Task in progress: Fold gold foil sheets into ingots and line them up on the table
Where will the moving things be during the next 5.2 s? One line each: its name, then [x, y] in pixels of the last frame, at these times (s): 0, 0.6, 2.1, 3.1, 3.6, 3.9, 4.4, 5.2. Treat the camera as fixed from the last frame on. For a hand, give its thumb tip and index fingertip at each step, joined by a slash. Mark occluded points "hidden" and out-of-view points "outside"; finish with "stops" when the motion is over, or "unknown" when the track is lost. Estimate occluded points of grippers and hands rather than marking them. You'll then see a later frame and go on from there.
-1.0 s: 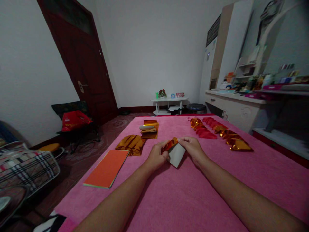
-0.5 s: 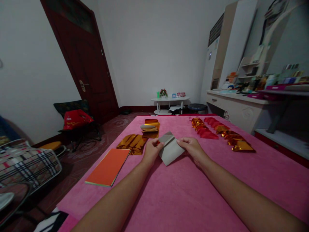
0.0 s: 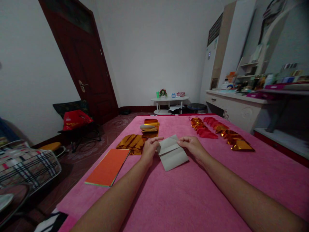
gold foil sheet with white backing: [172, 153] [175, 153] [173, 150] [170, 144] [172, 147] [174, 143] [172, 144] [168, 142]
left hand: [161, 144]/[164, 139] [164, 153]/[175, 152] [169, 150]/[166, 153] [166, 144]/[162, 139] [165, 147]/[168, 143] [166, 145]/[166, 142] [170, 150]/[169, 141] [167, 145]/[166, 144]
right hand: [176, 142]/[178, 145] [180, 146]/[180, 146] [182, 150]/[187, 154] [177, 148]/[180, 148] [178, 150]/[181, 148] [179, 146]/[182, 146] [177, 149]/[175, 146] [177, 145]/[174, 146]

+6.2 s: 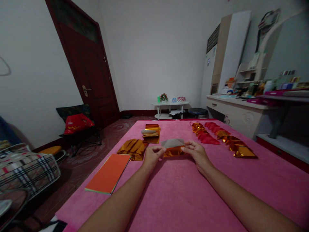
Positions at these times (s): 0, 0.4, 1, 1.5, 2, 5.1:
gold foil sheet with white backing: [173, 148] [173, 148] [172, 154] [172, 155] [171, 155] [175, 154]
left hand: [167, 149]/[166, 151] [167, 150]/[165, 151] [163, 153]/[163, 151] [162, 156]/[163, 154] [163, 157]/[168, 159] [170, 164]/[172, 160]
right hand: [181, 148]/[185, 145] [183, 147]/[185, 142] [183, 154]/[183, 149] [184, 156]/[182, 153] [182, 158]/[178, 159] unknown

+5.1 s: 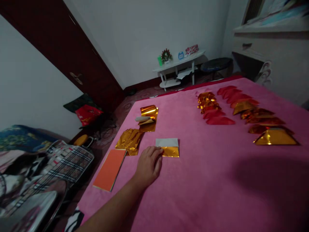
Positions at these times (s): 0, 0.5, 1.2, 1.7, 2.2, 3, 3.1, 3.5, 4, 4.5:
gold foil sheet with white backing: [168, 147] [164, 149] [162, 149] [165, 147] [162, 155] [158, 157] [158, 156] [160, 154] stops
left hand: [162, 160]/[165, 153] [158, 158]/[162, 152] [159, 161]/[162, 155] [158, 154]/[159, 154] [152, 154]/[156, 155] [157, 176]/[162, 169] [157, 172]/[163, 169] [157, 165]/[160, 167] [158, 161]/[159, 165] [158, 162]/[158, 166]

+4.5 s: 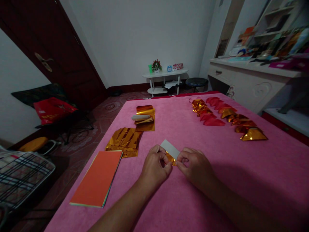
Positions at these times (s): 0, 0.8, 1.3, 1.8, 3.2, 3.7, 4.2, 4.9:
gold foil sheet with white backing: [170, 153] [172, 154] [171, 154] [172, 154] [172, 154] [171, 154] [173, 155] [182, 165]
left hand: [168, 161]/[168, 165] [170, 163]/[175, 164] [168, 163]/[169, 163] [170, 163]/[170, 162] [170, 162]/[169, 165] [169, 161]/[169, 164] [170, 161]/[175, 164] [175, 173]/[178, 172]
right hand: [180, 161]/[180, 164] [182, 168]/[178, 170] [188, 164]/[184, 168] [173, 145]/[171, 139] [183, 166]/[183, 168] [183, 163]/[183, 167] [169, 147]/[171, 143] [198, 160]/[198, 159]

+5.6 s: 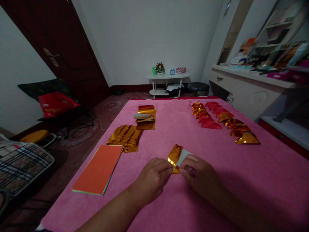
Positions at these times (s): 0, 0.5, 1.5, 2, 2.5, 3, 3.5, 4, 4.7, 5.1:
gold foil sheet with white backing: [178, 159] [177, 158] [178, 162] [181, 175] [183, 176] [177, 175] [176, 176] stops
left hand: [169, 175]/[176, 172] [175, 180]/[177, 175] [179, 177]/[179, 175] [177, 177]/[176, 168] [174, 176]/[176, 173] [173, 171]/[177, 169] [166, 178]/[178, 167] [167, 168]/[172, 166] [168, 171]/[173, 173] [168, 172]/[174, 172]
right hand: [185, 168]/[187, 175] [184, 167]/[185, 171] [174, 152]/[170, 150] [182, 166]/[176, 162] [218, 196]/[198, 188] [184, 166]/[183, 166] [178, 165]/[172, 163] [179, 167]/[171, 163] [177, 168]/[172, 168] [177, 171]/[170, 166]

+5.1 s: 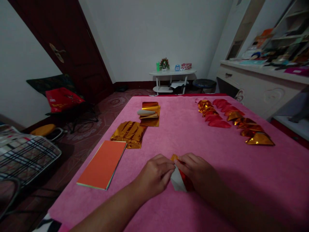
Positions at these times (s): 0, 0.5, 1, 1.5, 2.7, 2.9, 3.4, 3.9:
gold foil sheet with white backing: [179, 175] [177, 174] [178, 174] [180, 175] [179, 170] [179, 169] [177, 165] [177, 164]
left hand: [173, 170]/[180, 171] [170, 162]/[169, 160] [173, 158]/[168, 157] [171, 167]/[172, 164] [175, 185]/[179, 181] [176, 182]/[179, 179] [172, 183]/[177, 182] [170, 183]/[175, 184]
right hand: [182, 170]/[175, 165] [182, 170]/[175, 165] [182, 168]/[175, 164] [178, 153]/[173, 151] [188, 160]/[184, 164] [195, 184]/[185, 182] [186, 178]/[186, 185] [185, 173]/[187, 179]

